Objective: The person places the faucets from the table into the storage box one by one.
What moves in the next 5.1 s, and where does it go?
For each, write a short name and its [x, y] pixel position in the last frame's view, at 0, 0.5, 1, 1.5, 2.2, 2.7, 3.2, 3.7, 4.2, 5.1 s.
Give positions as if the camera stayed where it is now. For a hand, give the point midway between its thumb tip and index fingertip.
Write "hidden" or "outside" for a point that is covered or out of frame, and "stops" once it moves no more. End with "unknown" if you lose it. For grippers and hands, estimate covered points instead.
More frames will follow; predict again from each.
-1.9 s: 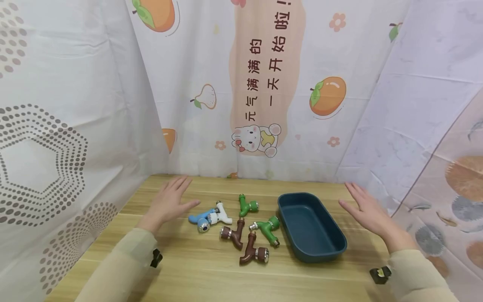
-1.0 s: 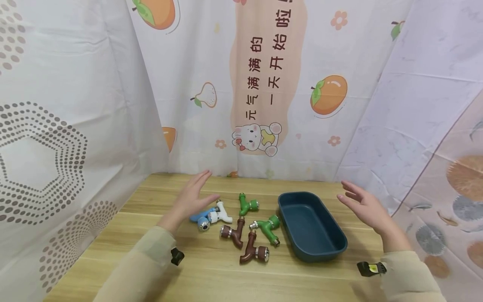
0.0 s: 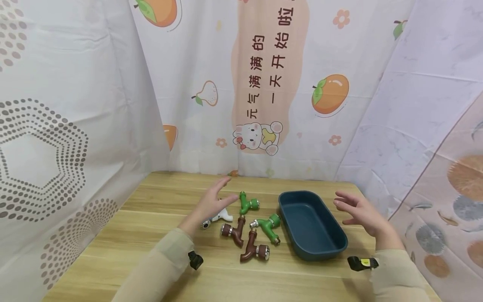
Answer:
left hand: [232, 187] [241, 191] [251, 196] [258, 201] [264, 203] [261, 200] [252, 194] [242, 190] [228, 188] [213, 198]
right hand: [337, 199] [335, 204] [332, 210] [330, 215] stops

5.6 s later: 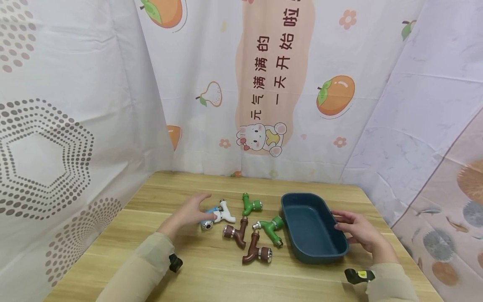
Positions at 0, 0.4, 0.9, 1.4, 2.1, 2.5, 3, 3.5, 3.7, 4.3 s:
light blue faucet: [208, 216] [208, 216] [207, 216] [207, 216] [207, 215] [207, 212] [208, 209] [212, 207] [216, 206] [225, 203]
left hand: [211, 207] [210, 214] [210, 220] [210, 221] [208, 220] [206, 216] [207, 212] [213, 210] [216, 209] [226, 207]

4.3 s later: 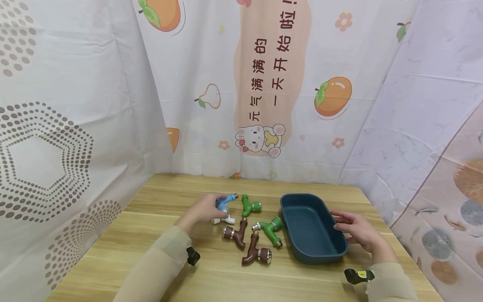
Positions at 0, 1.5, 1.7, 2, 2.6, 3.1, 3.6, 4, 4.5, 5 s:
light blue faucet: [223, 202] [259, 200] [264, 201] [273, 202] [290, 207] [304, 215] [308, 221] [311, 229] [304, 235] [304, 235]
left hand: [226, 208] [261, 206] [268, 207] [275, 210] [293, 214] [308, 224] [312, 231] [315, 233] [315, 232] [305, 221]

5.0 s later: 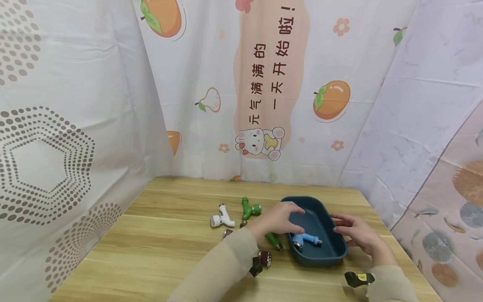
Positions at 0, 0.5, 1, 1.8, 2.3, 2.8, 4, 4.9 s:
left hand: [305, 224] [292, 214] [277, 206] [254, 200] [241, 198] [230, 198] [218, 213] [219, 221]

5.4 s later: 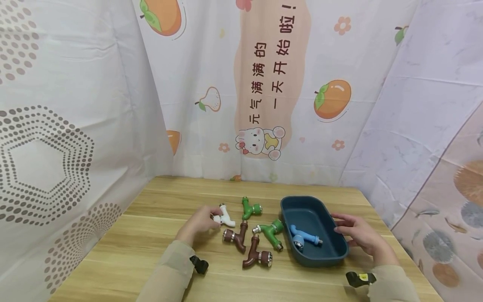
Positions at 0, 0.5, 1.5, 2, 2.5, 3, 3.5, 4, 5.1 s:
white faucet: [225, 218] [224, 218] [224, 216] [224, 214] [224, 212] [225, 210] [228, 208] [235, 207] [250, 203]
left hand: [219, 224] [218, 225] [217, 223] [217, 221] [217, 218] [218, 215] [221, 215] [229, 212] [245, 207]

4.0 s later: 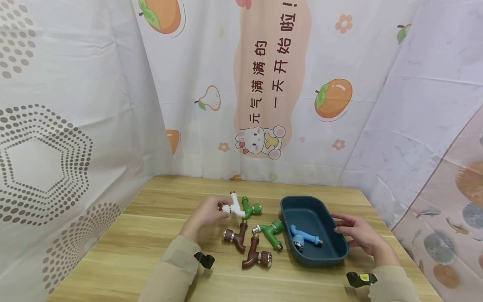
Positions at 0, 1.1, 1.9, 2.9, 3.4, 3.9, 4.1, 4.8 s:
white faucet: [235, 207] [250, 203] [264, 201] [289, 207] [300, 215] [310, 224] [313, 227] [322, 239]
left hand: [229, 212] [245, 207] [258, 205] [283, 210] [295, 218] [305, 226] [309, 229] [318, 237]

